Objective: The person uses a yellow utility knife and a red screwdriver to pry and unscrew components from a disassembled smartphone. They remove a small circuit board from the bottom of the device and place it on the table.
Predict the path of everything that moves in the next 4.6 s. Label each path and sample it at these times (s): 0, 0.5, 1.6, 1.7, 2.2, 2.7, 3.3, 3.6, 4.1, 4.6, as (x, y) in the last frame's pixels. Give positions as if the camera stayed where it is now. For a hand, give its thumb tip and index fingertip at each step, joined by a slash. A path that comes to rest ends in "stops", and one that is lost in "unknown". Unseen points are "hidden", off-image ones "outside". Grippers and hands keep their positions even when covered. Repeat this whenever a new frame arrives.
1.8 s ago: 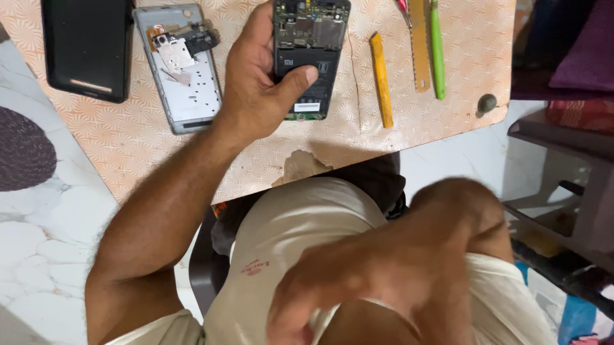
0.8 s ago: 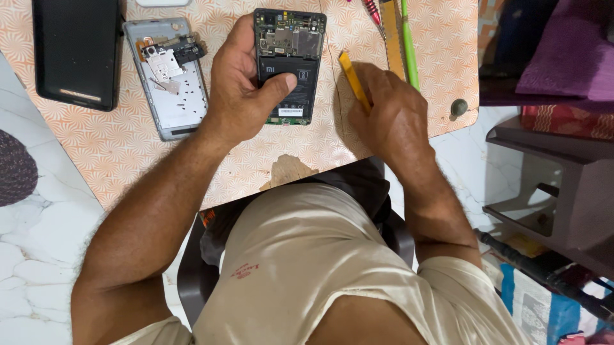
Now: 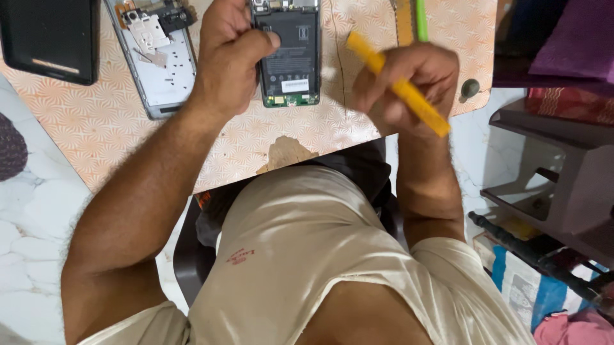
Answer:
opened smartphone with exposed battery: (288, 43) (293, 46) (300, 39) (300, 38) (297, 40) (299, 36) (291, 38) (292, 39) (295, 43) (297, 44)
yellow utility knife: (398, 83) (386, 50) (395, 35) (392, 33) (395, 34) (375, 57) (408, 49) (396, 58) (393, 54) (372, 65)
small square metal shield plate: (304, 4) (312, 8) outside outside outside outside (309, 10) (310, 11) (316, 19) (320, 15)
left hand: (273, 40)/(286, 10) (268, 58)/outside (265, 59)/(266, 39) (266, 57)/(263, 49) (262, 60)/outside (265, 56)/outside (293, 41)/(290, 1) (295, 42)/(291, 4) (300, 47)/(296, 8) (301, 45)/(296, 4)
right hand: (398, 109)/(389, 78) (404, 53)/(373, 43) (419, 37)/(386, 31) (418, 35)/(385, 29) (441, 26)/(393, 36) (390, 74)/(373, 57) (383, 60)/(396, 48) (367, 75)/(380, 61) (364, 71)/(376, 57) (349, 67)/(357, 62)

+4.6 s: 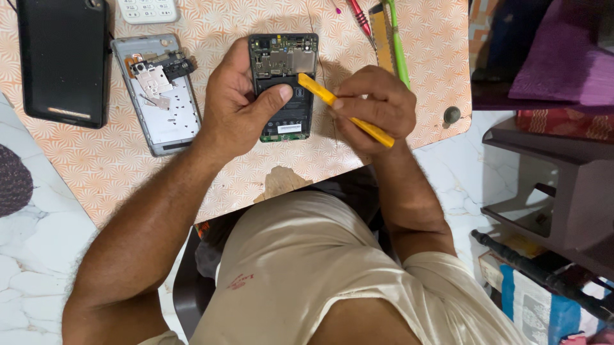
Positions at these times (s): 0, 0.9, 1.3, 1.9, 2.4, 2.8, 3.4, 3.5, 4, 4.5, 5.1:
opened smartphone with exposed battery: (284, 86) (280, 87) (278, 87) (278, 91) (278, 88) (274, 93) (288, 85) (287, 87) (296, 106) (278, 81) (286, 92)
yellow utility knife: (345, 109) (330, 116) (320, 117) (318, 115) (345, 106) (281, 77) (282, 68) (279, 45) (157, 67) (373, 18) (343, 50)
small square metal shield plate: (303, 61) (298, 59) (295, 59) (233, 73) (240, 74) (238, 77) (240, 66) (223, 71) (172, 85) (134, 96) (134, 96)
left hand: (287, 87)/(282, 53) (284, 85)/(275, 53) (283, 84)/(273, 52) (287, 83)/(274, 57) (286, 80)/(277, 51) (284, 78)/(269, 40) (295, 74)/(278, 31) (298, 75)/(281, 29) (310, 72)/(312, 54) (275, 84)/(272, 43) (285, 94)/(285, 50)
right hand: (331, 105)/(337, 102) (313, 121)/(317, 113) (307, 121)/(310, 115) (308, 120)/(308, 116) (331, 100)/(340, 100) (266, 86)/(260, 77) (252, 65)/(243, 68) (241, 36)/(224, 35) (170, 70)/(128, 59) (322, 6)/(332, 6) (323, 72)/(333, 48)

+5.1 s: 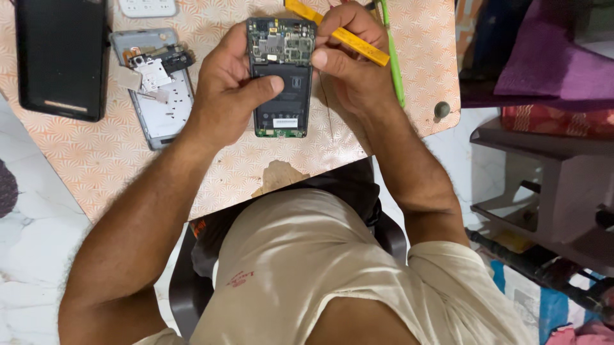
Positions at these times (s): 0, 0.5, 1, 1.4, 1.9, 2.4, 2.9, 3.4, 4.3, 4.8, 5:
yellow utility knife: (338, 34) (342, 37) (344, 36) (369, 59) (351, 82) (352, 78) (349, 79) (351, 78) (348, 78) stops
left hand: (281, 78)/(280, 34) (287, 90)/(289, 58) (282, 90)/(293, 61) (279, 80)/(281, 48) (277, 78)/(278, 45) (280, 80)/(279, 47) (280, 79)/(279, 50) (279, 77)/(279, 53) (276, 80)/(275, 51) stops
right hand: (318, 56)/(327, 32) (320, 62)/(330, 38) (323, 55)/(331, 40) (354, 68)/(359, 44) (340, 86)/(348, 68) (340, 79)/(347, 68) (335, 81)/(343, 69) (340, 79)/(346, 68) (335, 77)/(343, 69) stops

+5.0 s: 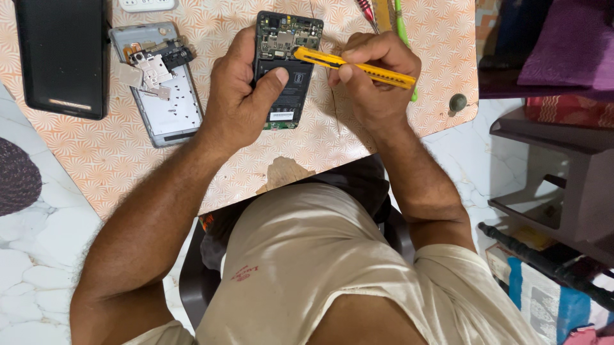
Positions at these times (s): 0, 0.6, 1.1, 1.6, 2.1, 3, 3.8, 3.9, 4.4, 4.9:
yellow utility knife: (354, 67) (358, 63) (357, 65) (356, 66) (361, 69) (361, 64) (363, 64) (359, 65) (355, 65) (366, 58)
left hand: (279, 70)/(279, 37) (281, 71)/(281, 38) (284, 72)/(272, 22) (282, 74)/(270, 25) (284, 78)/(274, 28) (284, 78)/(278, 28) (287, 82)/(278, 31) (287, 82)/(281, 34) (286, 82)/(278, 33) (285, 77)/(280, 30)
right hand: (341, 65)/(351, 58) (348, 63)/(354, 55) (342, 66)/(348, 56) (342, 69)/(348, 56) (344, 71)/(352, 63) (346, 67)/(352, 56) (349, 68)/(356, 56) (345, 67)/(353, 57) (340, 68)/(347, 58) (357, 61)/(358, 48)

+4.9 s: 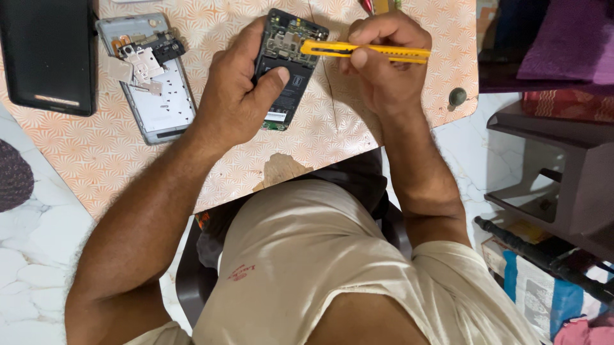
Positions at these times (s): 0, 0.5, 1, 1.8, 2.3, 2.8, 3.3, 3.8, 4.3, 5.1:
opened smartphone with exposed battery: (288, 70) (279, 65) (281, 44) (284, 42) (278, 41) (278, 46) (277, 43) (275, 46) (282, 53) (287, 54)
yellow utility knife: (366, 52) (356, 32) (312, 53) (340, 43) (338, 29) (349, 35) outside (386, 21) (366, 28) (362, 39)
left hand: (282, 71)/(277, 23) (273, 62)/(272, 3) (282, 29)/(280, 2) (288, 27)/outside (282, 25)/outside (279, 33)/outside (278, 32)/outside (276, 34)/(271, 2) (271, 48)/(279, 7) (276, 50)/(277, 14)
right hand: (357, 55)/(357, 41) (399, 40)/(367, 19) (327, 85)/(316, 65) (345, 48)/(335, 55) (343, 22)/(319, 33) (357, 43)/outside outside (360, 18)/(348, 7) (330, 28)/(330, 18) (328, 36)/(339, 28)

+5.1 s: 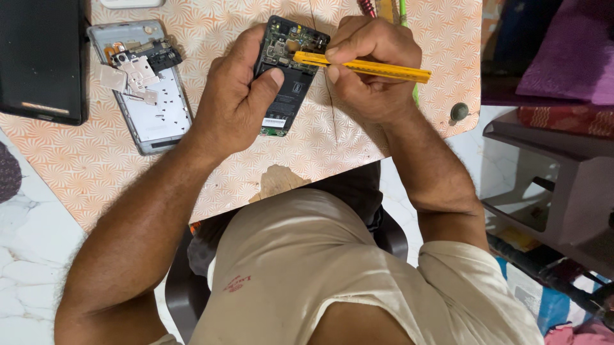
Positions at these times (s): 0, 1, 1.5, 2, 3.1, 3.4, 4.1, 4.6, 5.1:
yellow utility knife: (363, 67) (361, 53) (360, 48) (360, 50) (369, 54) (368, 48) (369, 39) (359, 61) (359, 60)
left hand: (275, 72)/(278, 36) (276, 73)/(278, 36) (277, 73)/(279, 38) (274, 72)/(276, 37) (279, 69)/(283, 47) (283, 81)/(283, 45) (283, 80)/(283, 46) (283, 84)/(281, 51) (284, 86)/(283, 44)
right hand: (329, 62)/(340, 55) (332, 57)/(337, 48) (332, 54)/(334, 45) (331, 55)/(335, 48) (338, 59)/(342, 50) (338, 54)/(341, 45) (341, 51)/(338, 41) (329, 65)/(335, 51) (330, 63)/(335, 51)

